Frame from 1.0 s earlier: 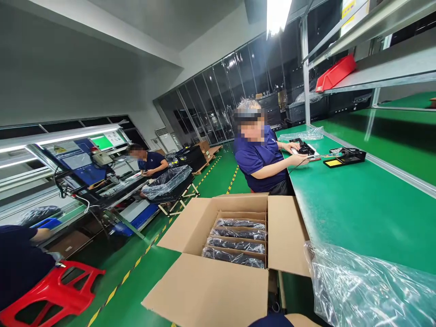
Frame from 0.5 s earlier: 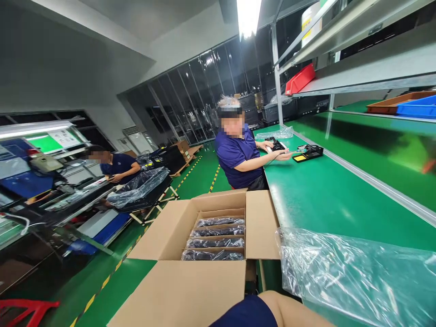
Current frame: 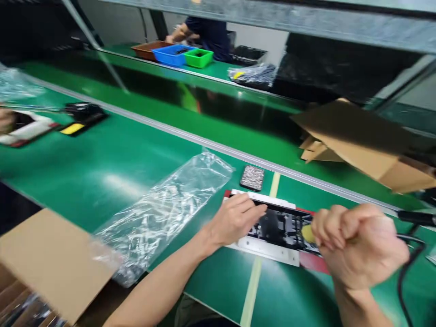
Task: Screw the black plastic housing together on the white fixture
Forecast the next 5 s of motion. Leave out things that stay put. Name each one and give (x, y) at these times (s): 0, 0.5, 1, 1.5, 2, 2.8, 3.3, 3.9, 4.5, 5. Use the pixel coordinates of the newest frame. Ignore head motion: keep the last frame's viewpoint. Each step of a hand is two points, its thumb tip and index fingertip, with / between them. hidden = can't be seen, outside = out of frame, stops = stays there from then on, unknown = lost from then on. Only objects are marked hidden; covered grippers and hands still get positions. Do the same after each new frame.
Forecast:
yellow corded electric screwdriver: (309, 233) (312, 234) (312, 233) (315, 233) (315, 233) (316, 233) (319, 233) (318, 233) (316, 233) (314, 232)
left hand: (263, 212)/(267, 207) (262, 213)/(268, 209) (263, 213)/(269, 209) (262, 214)/(269, 209) (261, 213)/(269, 208) (261, 213)/(268, 208) (260, 214)/(269, 209) (260, 213)/(269, 209) (254, 202)/(260, 197) (254, 202)/(260, 198)
right hand: (375, 225)/(355, 244) (375, 212)/(350, 242) (375, 211)/(350, 240) (373, 210)/(351, 242) (374, 211)/(351, 243) (376, 212)/(350, 242) (376, 213)/(351, 242) (379, 215)/(350, 242) (377, 213)/(350, 242) (376, 212)/(352, 244)

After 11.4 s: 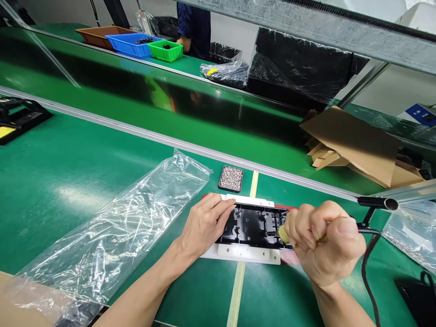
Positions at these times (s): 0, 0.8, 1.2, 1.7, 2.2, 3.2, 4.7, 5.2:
left hand: (231, 206)/(236, 201) (231, 206)/(237, 201) (231, 206)/(237, 201) (231, 206)/(237, 201) (231, 206)/(237, 201) (233, 206)/(233, 207) (231, 208)/(230, 214) (231, 208)/(230, 214)

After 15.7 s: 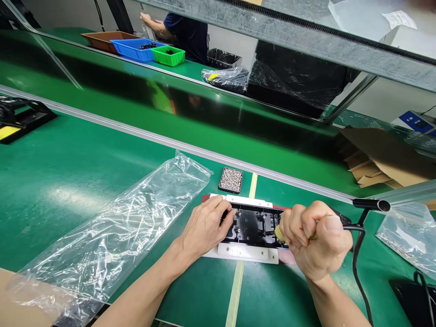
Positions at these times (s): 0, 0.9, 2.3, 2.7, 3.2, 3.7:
yellow corded electric screwdriver: (279, 233) (292, 233) (285, 211) stops
right hand: (324, 211)/(310, 237) (339, 211)/(332, 242) (320, 177)/(308, 204) (317, 175)/(303, 204) stops

